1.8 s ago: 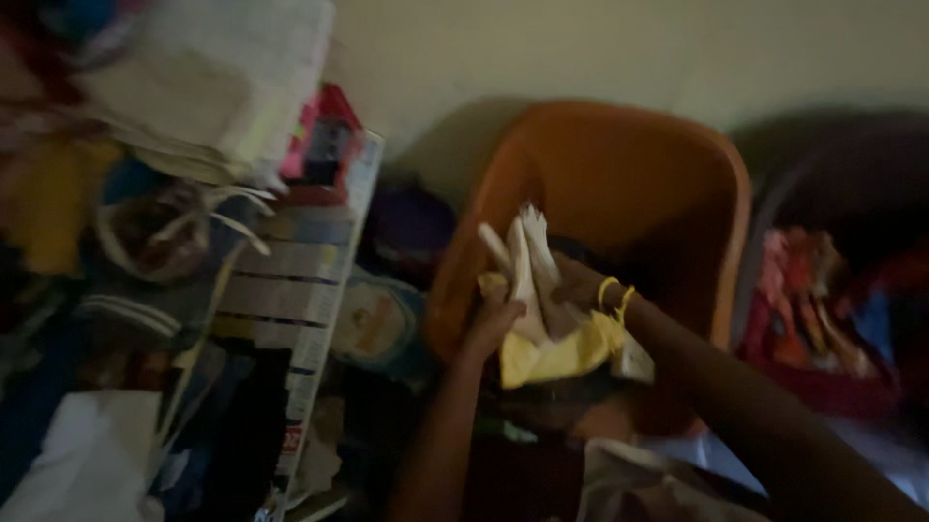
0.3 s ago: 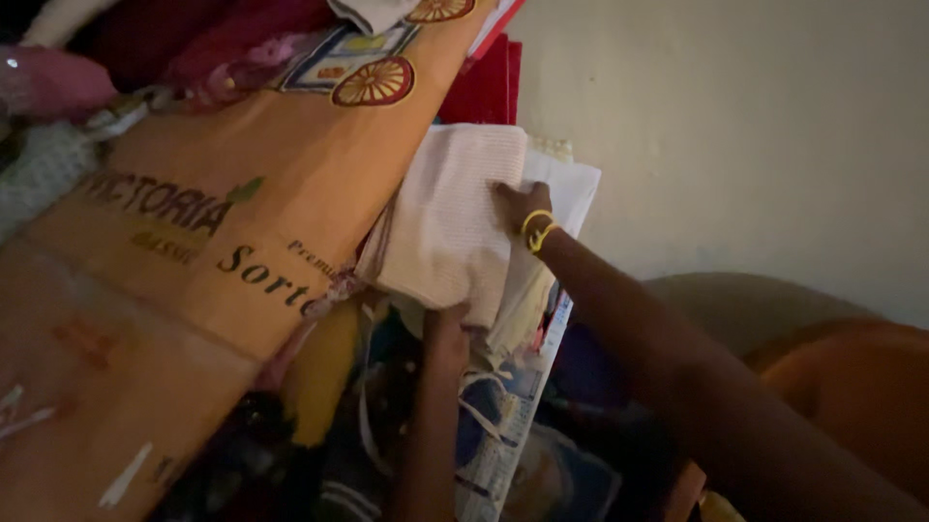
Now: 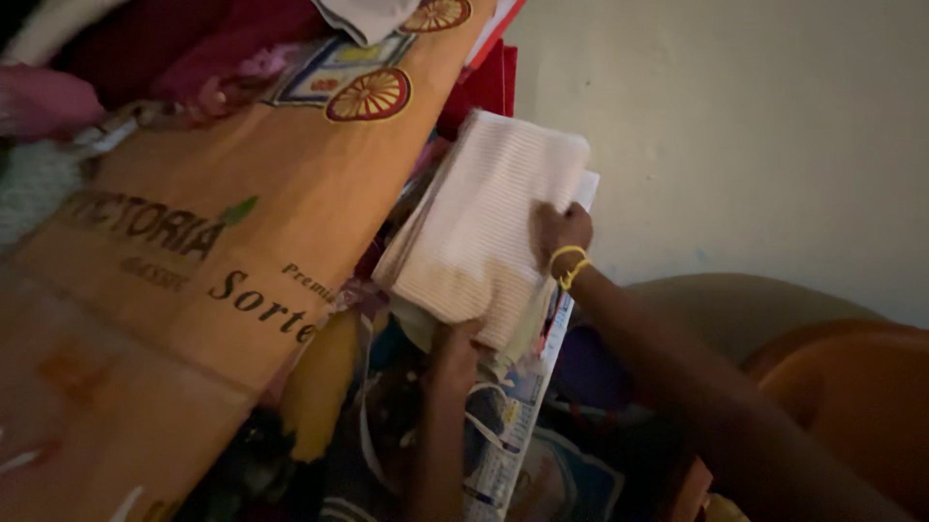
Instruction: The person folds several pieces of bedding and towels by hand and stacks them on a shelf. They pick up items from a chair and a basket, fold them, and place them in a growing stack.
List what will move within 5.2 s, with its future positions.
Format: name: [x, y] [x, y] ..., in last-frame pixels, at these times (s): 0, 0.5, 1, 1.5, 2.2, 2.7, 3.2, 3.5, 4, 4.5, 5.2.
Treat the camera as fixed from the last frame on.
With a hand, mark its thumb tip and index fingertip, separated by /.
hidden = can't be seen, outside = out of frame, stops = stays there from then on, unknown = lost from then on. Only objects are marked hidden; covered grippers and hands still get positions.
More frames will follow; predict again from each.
cream ribbed folded towel: [486, 220] [484, 217] [478, 221] [481, 208] [503, 188] [609, 279] hidden hidden hidden hidden hidden
left hand: [482, 317]/[477, 300] [485, 318]/[480, 300] [476, 303]/[418, 296] [506, 279]/[448, 242] [512, 261]/[467, 229] outside outside outside outside outside outside
right hand: [544, 207]/[552, 216] [543, 172]/[565, 159] [532, 179]/[559, 176] [472, 219]/[487, 184] [607, 343]/[623, 317] outside outside outside outside outside outside

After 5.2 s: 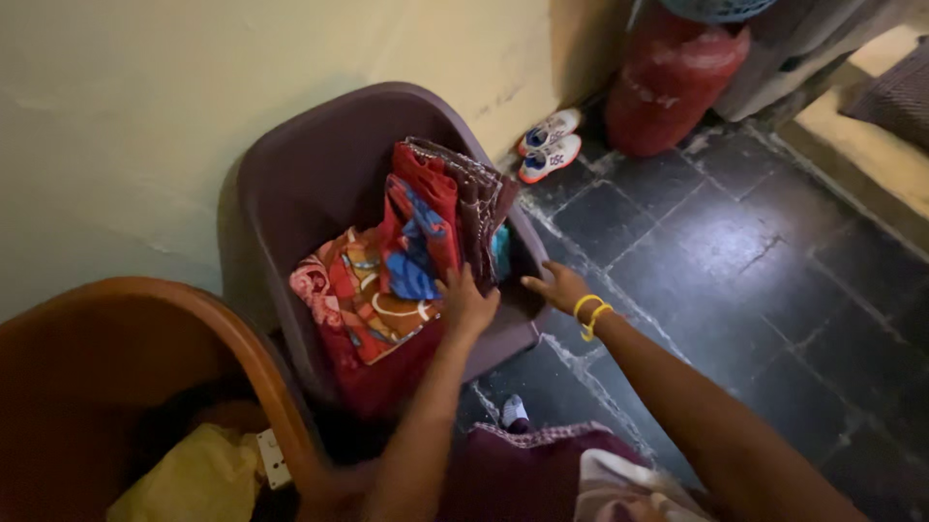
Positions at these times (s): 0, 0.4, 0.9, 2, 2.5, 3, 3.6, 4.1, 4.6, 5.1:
brown floral folded bedsheet: [476, 203] [484, 172] [467, 153] [412, 153] [362, 180] [345, 480] outside outside outside hidden
red polka-dot folded cloth: [421, 220] [429, 208] [427, 194] [385, 233] [382, 266] [382, 266] hidden hidden hidden hidden
left hand: [498, 296]/[465, 266] [467, 236]/[427, 218] [467, 183]/[435, 177] [400, 242]/[361, 261] [454, 220]/[363, 233] [323, 495]/[299, 498] outside outside unknown
right hand: [527, 284]/[547, 263] [492, 211]/[511, 183] [479, 200]/[483, 186] [435, 171]/[427, 165] [381, 198]/[365, 177] [264, 497]/[207, 446] outside outside outside unknown

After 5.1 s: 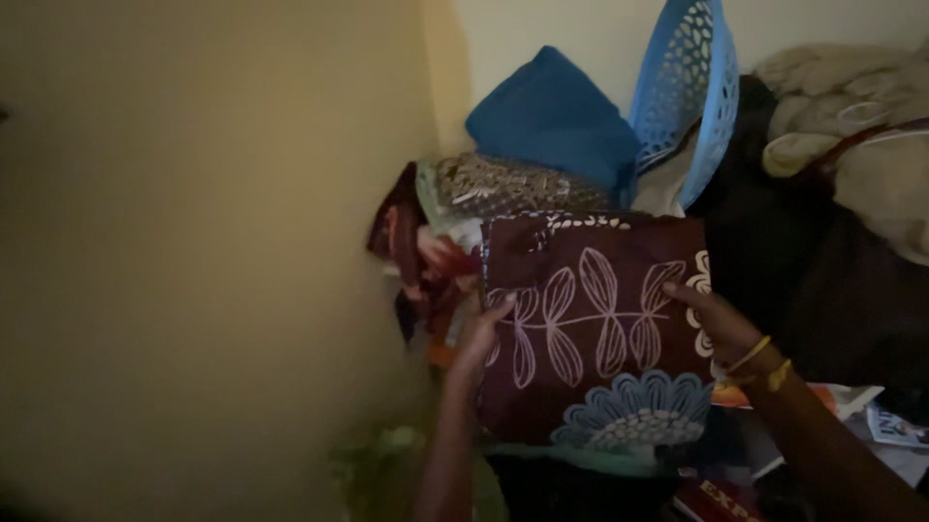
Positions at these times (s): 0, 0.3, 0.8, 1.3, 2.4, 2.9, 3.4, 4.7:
brown floral folded bedsheet: [595, 331] [559, 306] [514, 219] [512, 173] [502, 160] [510, 161] [504, 177] [451, 216]
dark blue folded blanket: [552, 123] [552, 123] [552, 123] [552, 123] [582, 107] [583, 68] [506, 64] [445, 127]
light blue perforated basket lid: [685, 99] [685, 99] [685, 99] [685, 99] [685, 99] [685, 99] [685, 99] [664, 165]
off-white towel with dark stripes: [665, 186] [665, 186] [665, 186] [665, 186] [665, 186] [665, 186] [665, 186] [615, 225]
left hand: [513, 297]/[510, 277] [487, 284]/[478, 260] [446, 187]/[419, 180] [507, 106]/[475, 90] [527, 132]/[507, 117] [536, 132]/[515, 117] [531, 138]/[510, 119] [595, 269]/[591, 274]
right hand: [669, 288]/[653, 294] [629, 264]/[640, 277] [594, 168]/[580, 160] [536, 135]/[556, 129] [587, 101]/[606, 78] [575, 14]/outside [501, 52]/[498, 51] [698, 194]/[723, 149]

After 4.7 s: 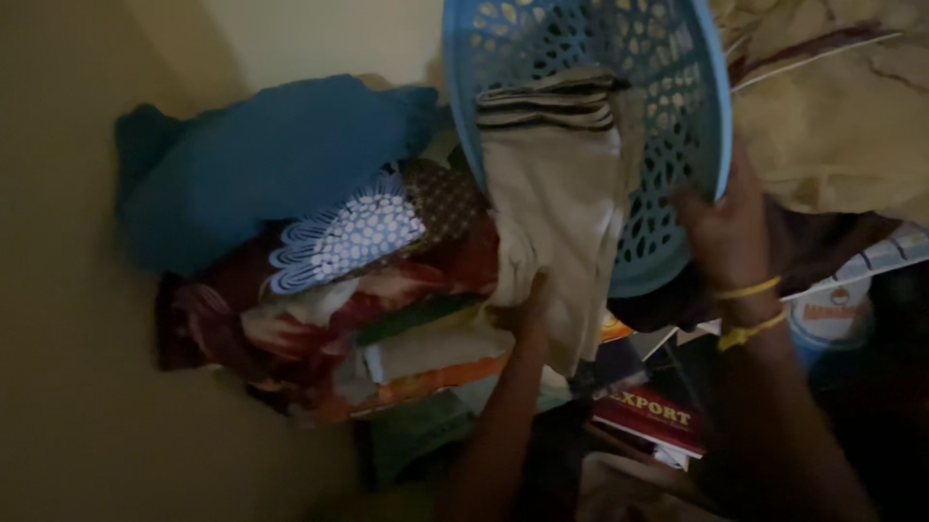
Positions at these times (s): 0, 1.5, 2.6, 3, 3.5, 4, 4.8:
light blue perforated basket lid: [588, 109] outside hidden hidden hidden hidden hidden
off-white towel with dark stripes: [555, 218] outside hidden hidden hidden hidden hidden
left hand: [535, 265]/[528, 261] outside unknown

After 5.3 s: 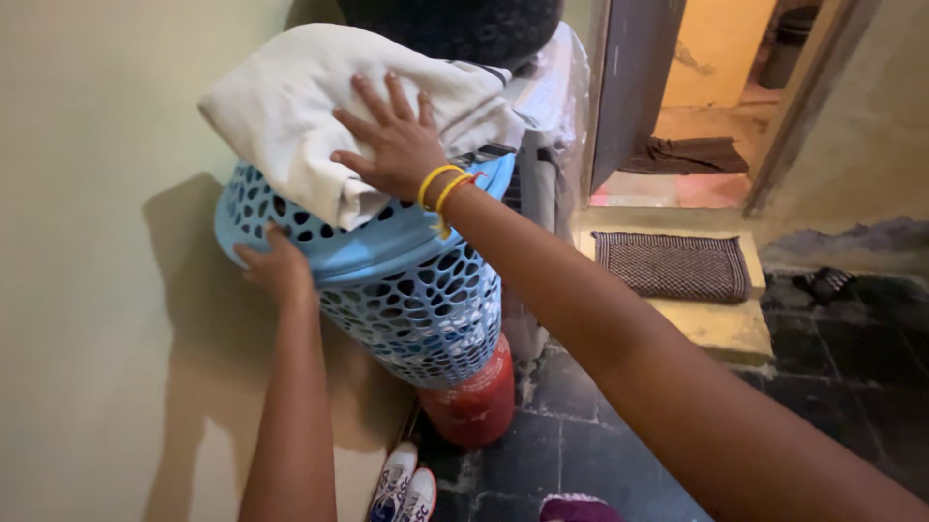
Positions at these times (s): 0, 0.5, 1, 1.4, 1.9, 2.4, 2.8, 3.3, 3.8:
light blue perforated basket lid: [356, 225] [363, 245] hidden hidden hidden hidden hidden hidden hidden
off-white towel with dark stripes: [356, 116] [369, 136] hidden hidden hidden hidden hidden hidden hidden
left hand: [270, 223]/[236, 244] [277, 250]/[229, 257] outside outside outside outside outside outside outside
right hand: [336, 160]/[338, 111] [299, 176]/[296, 123] [372, 481]/[352, 483] outside outside outside outside outside outside

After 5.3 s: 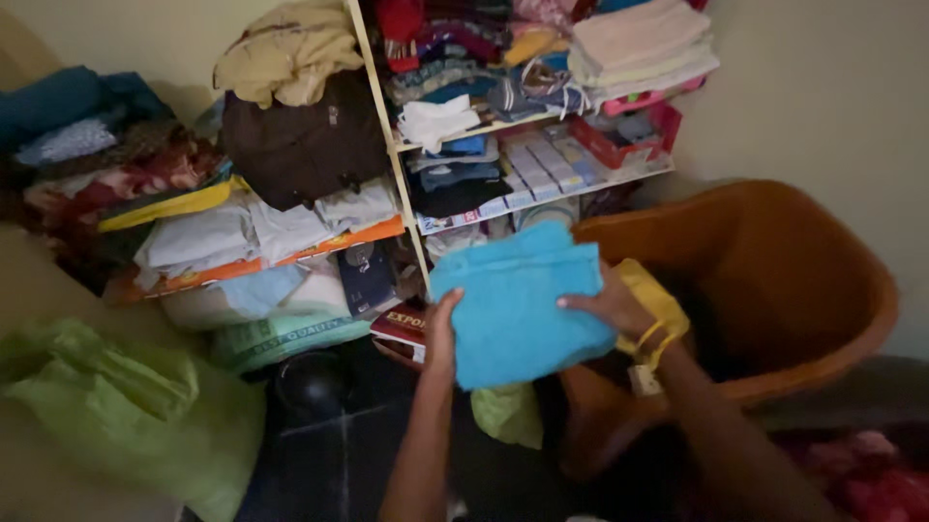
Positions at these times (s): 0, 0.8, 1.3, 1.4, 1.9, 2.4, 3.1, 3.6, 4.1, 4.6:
turquoise folded towel: [520, 304] [526, 175] [512, 136] [515, 126] [545, 69] [565, 5] [568, 19] [565, 22] [565, 9] outside
left hand: [457, 290]/[467, 283] [511, 148]/[495, 85] [533, 99]/[538, 60] [535, 85]/[538, 57] [525, 14]/[520, 6] outside/[518, 19] [526, 20]/[499, 23] [567, 27]/[560, 13] [570, 28]/[559, 14] [560, 7]/outside
right hand: [561, 302]/[564, 266] [517, 145]/[513, 112] [542, 166]/[542, 133] [546, 174]/[548, 139] [624, 68]/[626, 51] outside [543, 12]/[567, 3] [601, 31]/[627, 26] [608, 6]/[635, 4] [562, 13]/[577, 0]

